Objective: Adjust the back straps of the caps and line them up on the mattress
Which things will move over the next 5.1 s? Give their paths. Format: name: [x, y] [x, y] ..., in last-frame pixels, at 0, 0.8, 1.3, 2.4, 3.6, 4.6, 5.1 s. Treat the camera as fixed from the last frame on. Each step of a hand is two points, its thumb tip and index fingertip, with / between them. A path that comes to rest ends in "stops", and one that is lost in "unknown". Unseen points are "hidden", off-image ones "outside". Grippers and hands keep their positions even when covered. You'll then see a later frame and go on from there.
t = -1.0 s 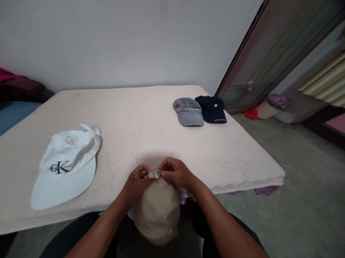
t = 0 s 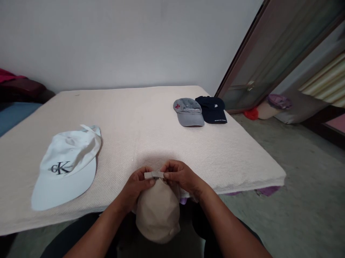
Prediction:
beige baseball cap: [158, 209] [159, 208] [160, 211] [159, 212] [147, 195] [149, 132] [161, 112]
left hand: [156, 181]/[153, 175] [160, 180]/[157, 177] [160, 183]/[158, 178] [157, 179]/[159, 180] [123, 159]/[131, 161] [119, 145]/[128, 145] [133, 151]/[136, 149]
right hand: [164, 176]/[163, 174] [162, 177]/[161, 173] [164, 178]/[161, 174] [159, 178]/[160, 177] [161, 171]/[156, 173] [173, 132]/[174, 129] [176, 114]/[177, 115]

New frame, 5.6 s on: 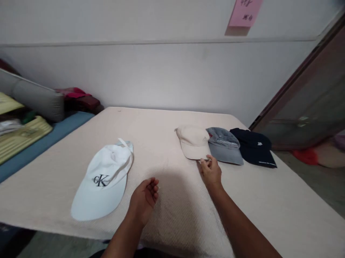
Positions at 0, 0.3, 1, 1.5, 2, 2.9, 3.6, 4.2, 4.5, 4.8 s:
white CK baseball cap: [105, 178] [105, 178] [103, 178] [148, 172] [184, 216] outside outside outside outside outside
left hand: [153, 180]/[153, 179] [104, 179]/[104, 179] [89, 186]/[80, 182] [121, 186]/[125, 174] [161, 203]/[168, 198] [182, 217]/[188, 207] [177, 208]/[179, 210] [183, 213]/[182, 215] [183, 215]/[181, 219] [183, 216]/[183, 218]
right hand: [200, 161]/[204, 157] [198, 165]/[199, 163] [200, 167]/[200, 166] [186, 186]/[183, 186] [205, 197]/[199, 184] [212, 197]/[208, 201] [192, 207]/[193, 217] [193, 219]/[197, 226] [193, 217]/[196, 224] [192, 217]/[193, 223]

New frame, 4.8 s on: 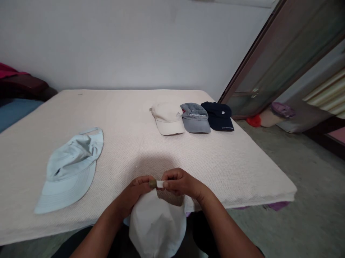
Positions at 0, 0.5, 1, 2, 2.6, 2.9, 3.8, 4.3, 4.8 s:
left hand: [156, 184]/[156, 187] [155, 184]/[154, 186] [155, 184]/[154, 184] [156, 184]/[158, 184] [154, 182]/[156, 183] [153, 181]/[155, 182] [158, 187]/[156, 188] [160, 189]/[157, 190] [159, 191]/[158, 191]
right hand: [163, 183]/[164, 188] [161, 179]/[164, 183] [157, 178]/[158, 180] [160, 178]/[161, 181] [159, 176]/[156, 176] [163, 179]/[168, 185] [159, 184]/[164, 188] [160, 184]/[165, 190] [157, 187]/[164, 191]

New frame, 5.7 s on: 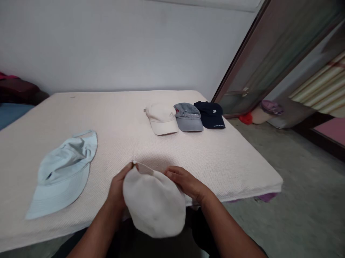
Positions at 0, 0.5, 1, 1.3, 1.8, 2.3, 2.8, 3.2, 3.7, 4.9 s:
white CK baseball cap: [154, 202] [168, 175] [226, 152] stops
light blue baseball cap: [64, 173] [64, 173] [64, 173] [64, 173] [64, 173] [67, 170] [97, 167] [97, 165] [92, 179] [143, 218]
left hand: [135, 164]/[136, 167] [139, 155]/[145, 151] [158, 162]/[163, 161] [148, 164]/[151, 163] [58, 177]/[54, 173] [43, 190]/[34, 187] [78, 187]/[81, 186] [87, 183]/[88, 189] [59, 176]/[68, 164] unknown
right hand: [166, 174]/[165, 179] [203, 170]/[197, 165] [257, 160]/[256, 159] [257, 158]/[254, 153] [166, 160]/[162, 160] [135, 169]/[131, 171] [127, 170]/[125, 167] [129, 162]/[131, 160] [123, 188]/[123, 172] [145, 177]/[140, 178]

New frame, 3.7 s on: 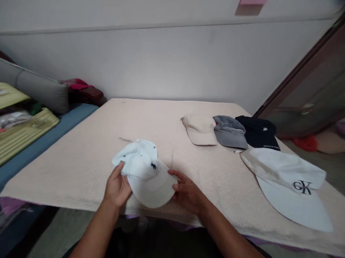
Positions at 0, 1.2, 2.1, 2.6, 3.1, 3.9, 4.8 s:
light blue baseball cap: [144, 171] [189, 223] [191, 226] [188, 231] stops
right hand: [174, 187]/[170, 172] [195, 183]/[188, 183] [230, 170]/[225, 169] [210, 188]/[209, 197] [207, 191]/[206, 195] [202, 190]/[205, 194] [204, 193]/[204, 195]

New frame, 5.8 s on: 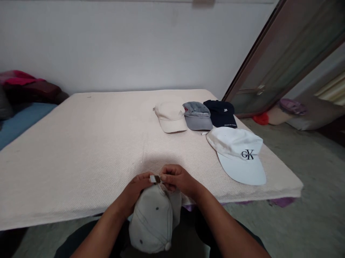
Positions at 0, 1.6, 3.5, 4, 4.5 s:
light blue baseball cap: [153, 217] [156, 213] [180, 157] stops
left hand: [156, 179]/[156, 183] [149, 175]/[149, 176] [159, 188]/[158, 183] [16, 236]/[6, 159] unknown
right hand: [161, 177]/[164, 181] [169, 178]/[166, 180] [221, 168]/[221, 168] [124, 189]/[169, 115] unknown

